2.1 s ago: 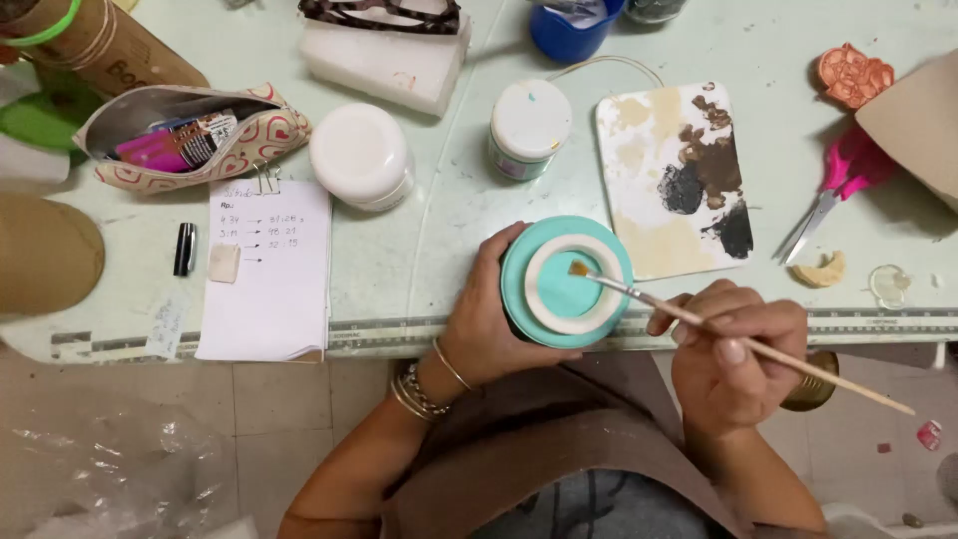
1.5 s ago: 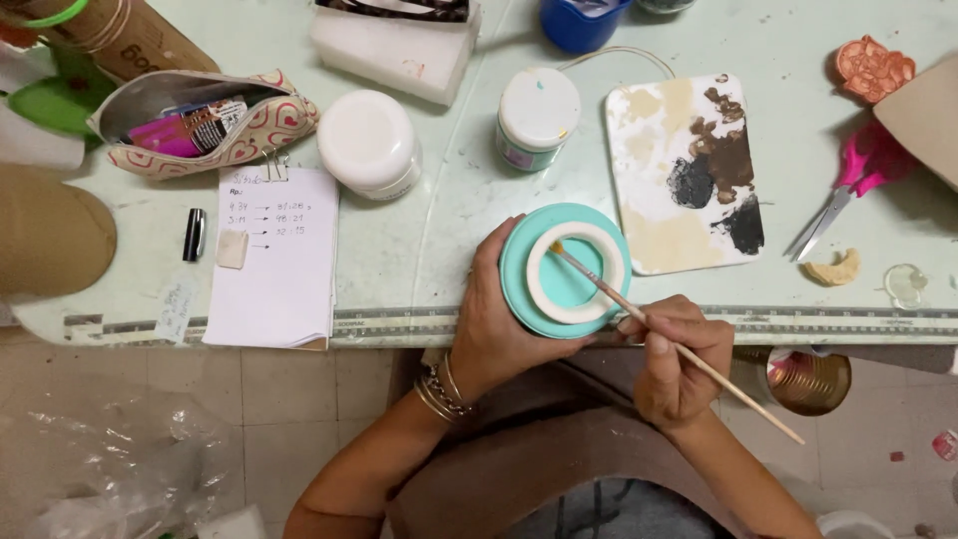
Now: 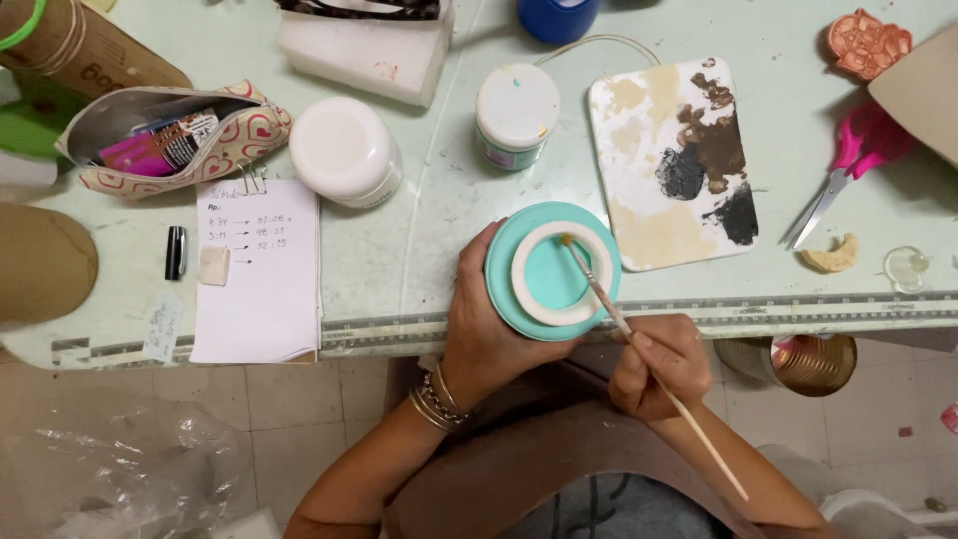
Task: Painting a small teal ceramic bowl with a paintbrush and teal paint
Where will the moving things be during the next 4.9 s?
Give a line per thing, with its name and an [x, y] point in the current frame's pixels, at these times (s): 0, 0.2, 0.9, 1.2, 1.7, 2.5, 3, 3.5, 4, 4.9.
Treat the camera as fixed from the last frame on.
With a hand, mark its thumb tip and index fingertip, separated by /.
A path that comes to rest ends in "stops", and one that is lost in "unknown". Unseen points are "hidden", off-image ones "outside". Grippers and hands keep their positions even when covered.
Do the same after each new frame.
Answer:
teal ceramic bowl with white rim: [554, 271] [554, 272] [555, 276] [555, 276] [555, 277] [539, 250] stops
long wooden paintbrush: [656, 370] [666, 355] [679, 293] [682, 316] [680, 371] [784, 68] outside outside [689, 58] [602, 128]
white paint jar lid with paint specks: [518, 103] [518, 103] [518, 103] [518, 103] [518, 103] [518, 103] [518, 103] [516, 102] [493, 54] [481, 62]
left hand: [584, 332]/[495, 227] [583, 336]/[493, 227] [581, 340]/[500, 224] [583, 345]/[498, 224] [583, 342]/[501, 227] [508, 319]/[477, 178] [531, 153]/[510, 53] [545, 137]/[502, 52] [464, 61]/[480, 43] [468, 67]/[473, 45]
right hand: [637, 350]/[635, 339] [638, 342]/[624, 339] [668, 290]/[664, 289] [664, 309]/[653, 305] [644, 350]/[642, 342] [753, 40]/[745, 42] outside outside [637, 58]/[634, 68] [552, 114]/[548, 111]

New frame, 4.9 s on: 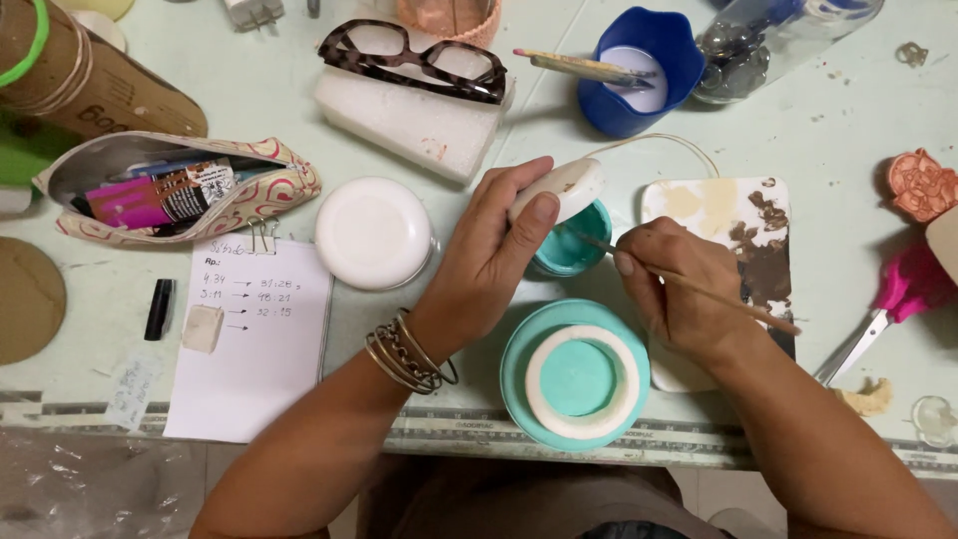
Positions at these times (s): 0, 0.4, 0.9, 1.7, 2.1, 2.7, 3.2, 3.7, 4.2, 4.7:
long wooden paintbrush: [678, 280] [675, 282] [684, 276] [682, 285] [676, 288] [677, 291] [672, 292] [680, 285] [957, 206] [946, 184]
white paint jar lid with paint specks: [557, 192] [557, 192] [557, 192] [557, 193] [557, 194] [559, 196] [559, 197] [564, 204] [582, 229] [593, 226]
left hand: [546, 204]/[546, 162] [549, 204]/[549, 162] [549, 204]/[548, 163] [551, 207]/[546, 164] [554, 210]/[550, 162] [556, 211]/[549, 164] [556, 210]/[549, 164] [569, 224]/[551, 162] [603, 283]/[585, 184] [602, 287]/[595, 190]
right hand: [622, 250]/[618, 245] [611, 249]/[608, 244] [623, 250]/[617, 249] [623, 246]/[618, 249] [622, 251]/[615, 248] [618, 249]/[615, 251] [607, 254]/[607, 254] [616, 251]/[616, 253] outside outside/[931, 180]

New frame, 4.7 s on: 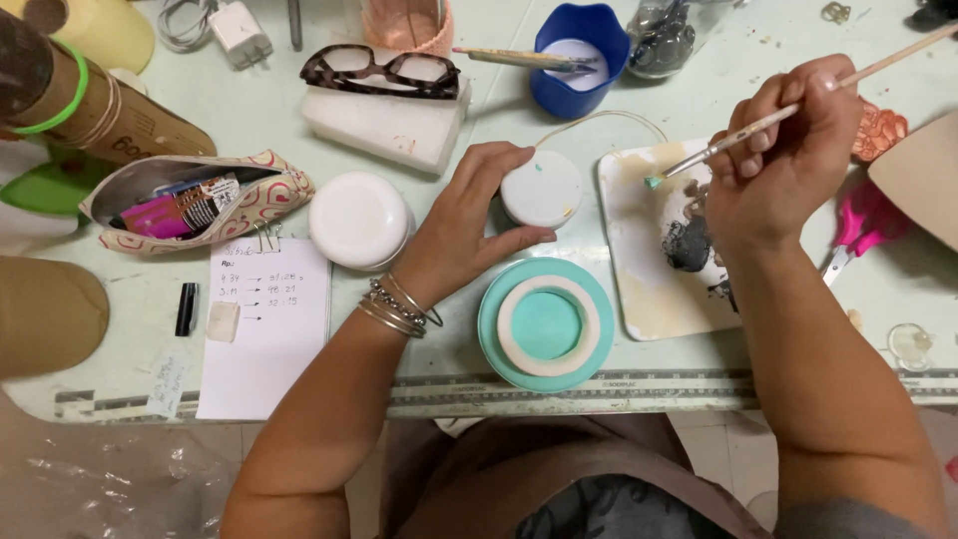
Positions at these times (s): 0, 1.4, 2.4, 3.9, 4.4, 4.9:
teal ceramic bowl with white rim: [545, 325] [545, 325] [600, 317] [509, 360] [514, 366] [518, 367]
long wooden paintbrush: [804, 105] [781, 205] [777, 360] [784, 527] outside [709, 524]
white paint jar lid with paint specks: [540, 189] [552, 168] stops
left hand: [549, 236]/[530, 153] [552, 341]/[541, 307] [475, 355]/[480, 341] [467, 426]/[482, 290] [489, 433]/[486, 297] [495, 438]/[486, 295]
right hand: [820, 73]/[795, 104] [726, 235]/[715, 180] [585, 409]/[676, 360] [758, 518]/[747, 499] [651, 507]/[651, 493] [647, 475]/[639, 466]

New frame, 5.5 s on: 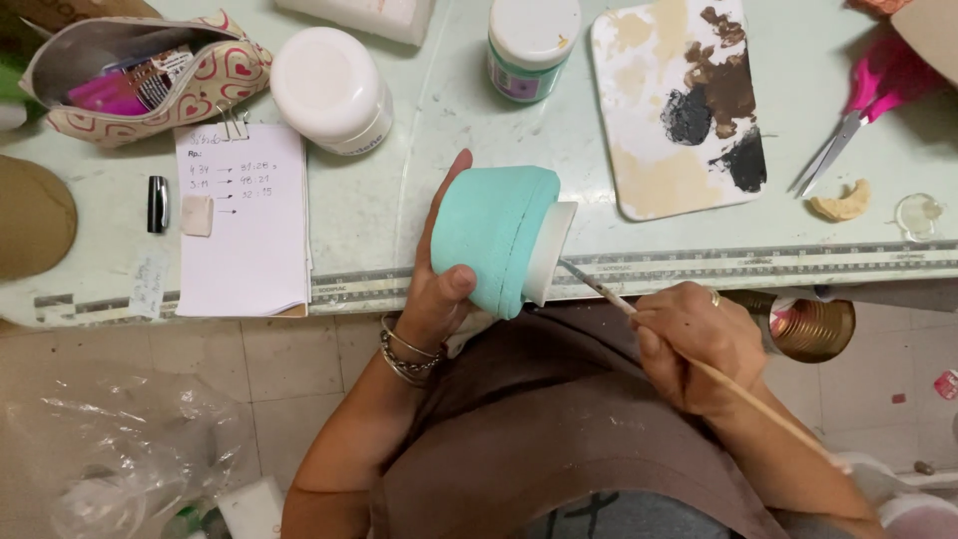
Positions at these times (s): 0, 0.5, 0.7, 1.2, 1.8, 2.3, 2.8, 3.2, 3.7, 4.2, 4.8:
teal ceramic bowl with white rim: [498, 241] [491, 223] [491, 219] [490, 225] [496, 246] [499, 251] [497, 249] [494, 242] [532, 233] [552, 193] [554, 195]
long wooden paintbrush: [704, 364] [624, 361] [612, 343] [664, 368] [745, 319] [734, 337] [753, 300] [758, 333] [662, 194] [656, 168] outside
left hand: [470, 280]/[460, 153] [454, 257]/[438, 167] [461, 259]/[446, 158] [465, 275]/[439, 158] [480, 309]/[455, 163] [479, 315]/[462, 170] [469, 294]/[463, 171] [455, 273]/[463, 167] [444, 204]/[540, 195] [526, 94]/outside [565, 57]/outside
right hand: [647, 332]/[645, 325] [596, 320]/[596, 324] [587, 311]/[580, 303] [615, 326]/[621, 320] [695, 309]/[669, 315] [661, 319]/[648, 324] [694, 290]/[679, 300] [707, 306]/[685, 303] [562, 365]/[641, 207] [517, 281]/[626, 165] outside

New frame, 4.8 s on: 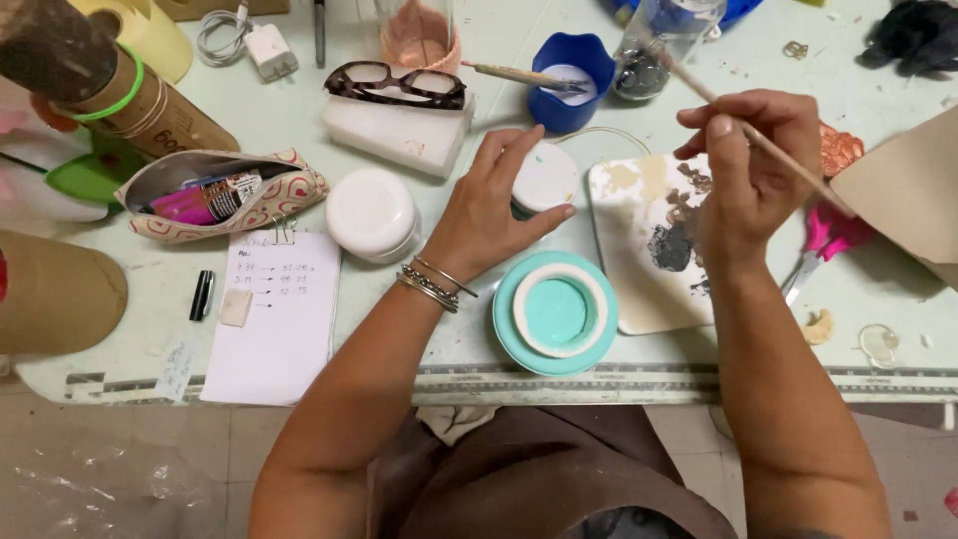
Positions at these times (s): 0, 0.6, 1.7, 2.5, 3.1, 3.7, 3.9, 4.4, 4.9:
teal ceramic bowl with white rim: [555, 311] [555, 311] [555, 311] [555, 311] [555, 311] [554, 306] [556, 299] [553, 316] [545, 389]
long wooden paintbrush: [753, 132] [622, 189] [743, 175] [776, 176] [797, 357] [655, 290] [669, 287] [698, 330] [631, 313]
white paint jar lid with paint specks: [545, 177] [525, 128] [539, 174] [551, 182] stops
left hand: [569, 210]/[542, 130] [515, 140]/[516, 117] [563, 213]/[544, 136] [540, 227]/[522, 127] [567, 315]/[553, 303] [570, 299]/[556, 301] [334, 358]/[335, 352] [491, 444]/[403, 329] [507, 482]/[523, 319]
right hand: [729, 117]/[733, 111] [596, 185]/[591, 182] [782, 147]/[758, 166] [855, 158]/[806, 170] [814, 397]/[813, 367] [536, 384]/[632, 307] [543, 378]/[640, 303] [534, 400]/[646, 376] [588, 466]/[628, 372]

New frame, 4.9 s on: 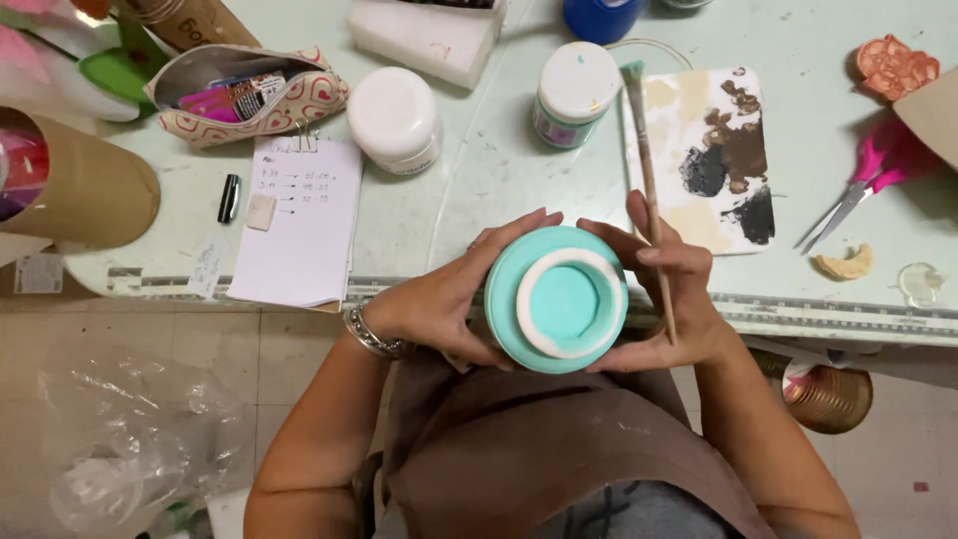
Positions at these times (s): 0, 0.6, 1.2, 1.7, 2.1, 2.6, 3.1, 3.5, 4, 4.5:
teal ceramic bowl with white rim: [557, 299] [500, 245] [510, 261] [509, 259] [507, 259] [509, 259] [510, 261] [510, 261] [509, 261] [488, 254]
long wooden paintbrush: [653, 205] [725, 293] [698, 319] [661, 353] [708, 313] [709, 301] [706, 291] [690, 257] [704, 269] [747, 250]
left hand: [513, 374]/[539, 212] [487, 254]/[479, 238] [504, 272]/[507, 267] [518, 276]/[517, 263] [511, 276]/[509, 263] [516, 273]/[513, 262] [513, 271]/[512, 264] [515, 271]/[515, 267] [500, 268]/[506, 263] [497, 325]/[435, 196]
right hand: [595, 364]/[644, 260] [730, 317]/[750, 295] [649, 303]/[633, 305] [615, 318]/[613, 335] [655, 290]/[648, 294] [667, 290]/[656, 301] [653, 276]/[648, 281] [634, 252]/[629, 264] [667, 261]/[652, 266] [760, 251]/[754, 249]

